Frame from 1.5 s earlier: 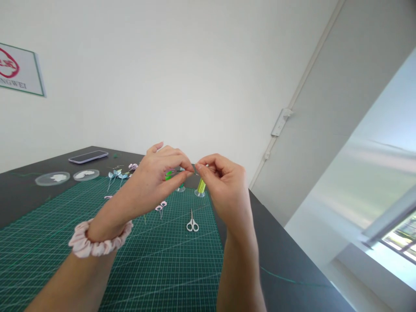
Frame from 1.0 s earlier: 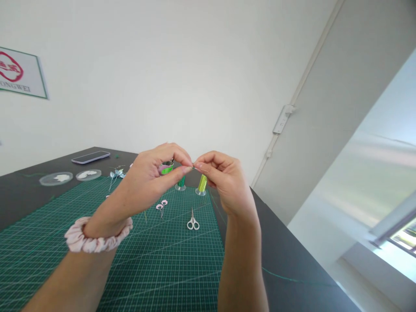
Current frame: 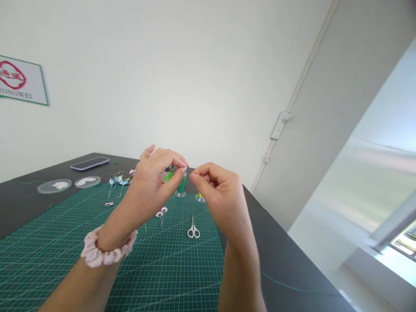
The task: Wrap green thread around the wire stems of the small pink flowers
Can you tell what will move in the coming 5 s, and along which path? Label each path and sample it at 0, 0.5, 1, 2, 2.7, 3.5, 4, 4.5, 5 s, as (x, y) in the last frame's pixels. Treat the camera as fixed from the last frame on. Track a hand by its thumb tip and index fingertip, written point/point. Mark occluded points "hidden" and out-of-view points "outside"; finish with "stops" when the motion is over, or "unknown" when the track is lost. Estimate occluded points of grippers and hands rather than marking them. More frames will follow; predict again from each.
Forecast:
pink petal on green wire stem: (172, 168) (180, 174) (176, 169) (181, 176) (174, 167) (180, 174) (182, 176) (175, 168) (168, 163)
left hand: (182, 167)/(184, 174) (191, 174)/(193, 181) (191, 167)/(192, 175) (194, 176)/(196, 185) (186, 164)/(189, 171) (190, 171)/(192, 180) (195, 173)/(198, 183) (188, 162)/(192, 171) (178, 159)/(182, 166)
right hand: (192, 176)/(191, 187) (201, 169)/(201, 178) (192, 173)/(195, 182) (202, 171)/(203, 179) (192, 171)/(195, 177) (202, 168)/(203, 178) (202, 170)/(204, 178) (196, 169)/(199, 175) (187, 170)/(189, 182)

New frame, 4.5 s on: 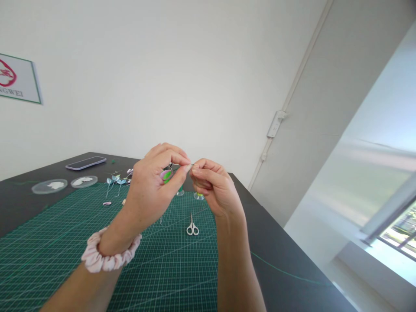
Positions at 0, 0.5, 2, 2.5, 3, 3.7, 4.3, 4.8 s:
pink petal on green wire stem: (172, 169) (165, 163) (168, 166) (161, 162) (161, 164) (170, 164) (174, 161) (174, 158)
left hand: (185, 163)/(189, 171) (175, 159)/(179, 166) (187, 163)/(186, 171) (170, 148)/(166, 153) (173, 152)/(169, 156) (193, 159)/(189, 164) (192, 159)/(188, 163) (191, 158)/(188, 161)
right hand: (192, 170)/(196, 175) (184, 170)/(186, 182) (191, 170)/(195, 179) (188, 173)/(191, 180) (192, 177)/(195, 183) (182, 167)/(186, 158) (188, 161)/(190, 164) (189, 162)/(194, 157)

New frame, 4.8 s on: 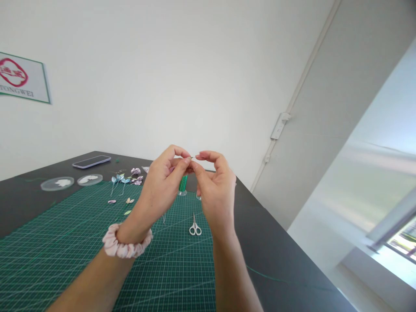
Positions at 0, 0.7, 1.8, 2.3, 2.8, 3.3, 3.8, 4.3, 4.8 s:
pink petal on green wire stem: (178, 159) (183, 160) (183, 170) (183, 169) (183, 167) (180, 161) (180, 161) (181, 163) (190, 161)
left hand: (195, 159)/(191, 162) (195, 161)/(197, 164) (202, 166)/(203, 170) (201, 165)/(204, 174) (199, 164)/(198, 172) (196, 159)/(195, 165) (195, 160)/(196, 167) (194, 162)/(195, 172) (197, 174)/(196, 161)
right hand: (193, 163)/(197, 158) (195, 160)/(196, 159) (204, 159)/(203, 164) (205, 160)/(205, 167) (206, 160)/(206, 166) (203, 159)/(204, 166) (203, 160)/(204, 166) (205, 161)/(205, 166) (211, 159)/(210, 166)

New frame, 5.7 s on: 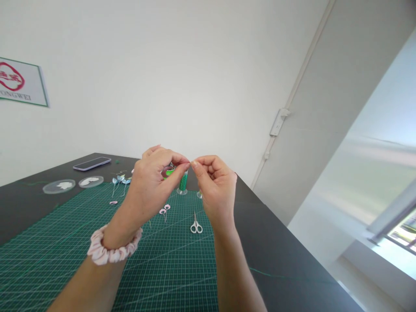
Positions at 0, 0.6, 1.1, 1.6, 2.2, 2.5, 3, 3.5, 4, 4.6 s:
pink petal on green wire stem: (173, 166) (167, 162) (168, 162) (177, 176) (176, 173) (171, 163) (172, 166) (179, 172) (173, 161) (167, 162)
left hand: (186, 163)/(188, 169) (182, 159)/(182, 163) (186, 159)/(185, 164) (196, 174)/(195, 185) (194, 166)/(194, 177) (184, 159)/(185, 166) (186, 160)/(187, 168) (192, 169)/(195, 178) (188, 156)/(189, 165) (179, 156)/(181, 165)
right hand: (193, 162)/(193, 167) (186, 164)/(187, 168) (188, 163)/(188, 168) (197, 162)/(198, 166) (191, 170)/(192, 173) (187, 170)/(190, 177) (198, 166)/(196, 172) (201, 162)/(204, 169) (195, 166)/(199, 173) (188, 171)/(189, 179)

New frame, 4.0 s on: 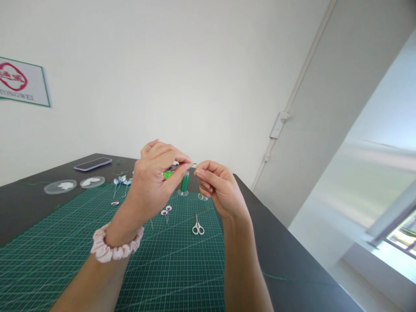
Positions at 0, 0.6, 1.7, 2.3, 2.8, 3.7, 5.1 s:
pink petal on green wire stem: (174, 166) (168, 166) (168, 166) (175, 171) (179, 177) (170, 166) (174, 168)
left hand: (188, 161)/(189, 169) (180, 160)/(182, 168) (183, 161)/(184, 169) (189, 169)/(188, 177) (193, 176)/(194, 185) (186, 163)/(186, 169) (194, 165)/(194, 168)
right hand: (195, 170)/(198, 177) (188, 175)/(189, 183) (188, 172)/(190, 179) (201, 170)/(200, 177) (201, 168)/(202, 174) (193, 176)/(193, 185) (191, 177)/(190, 188)

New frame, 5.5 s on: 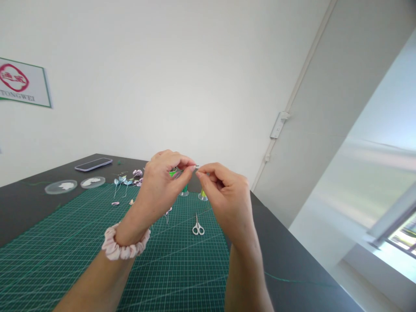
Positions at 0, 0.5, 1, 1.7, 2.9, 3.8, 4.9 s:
pink petal on green wire stem: (176, 169) (182, 176) (184, 178) (182, 178) (175, 166) (176, 171) (159, 163)
left hand: (193, 167)/(196, 171) (199, 173)/(201, 182) (202, 177)/(203, 182) (200, 176)/(202, 183) (189, 164)/(190, 170) (193, 167)/(194, 173) (174, 152)/(177, 157)
right hand: (199, 173)/(194, 181) (210, 166)/(206, 173) (204, 167)/(204, 174) (206, 166)/(207, 172) (196, 172)/(195, 182) (197, 173)/(199, 180) (193, 177)/(195, 189)

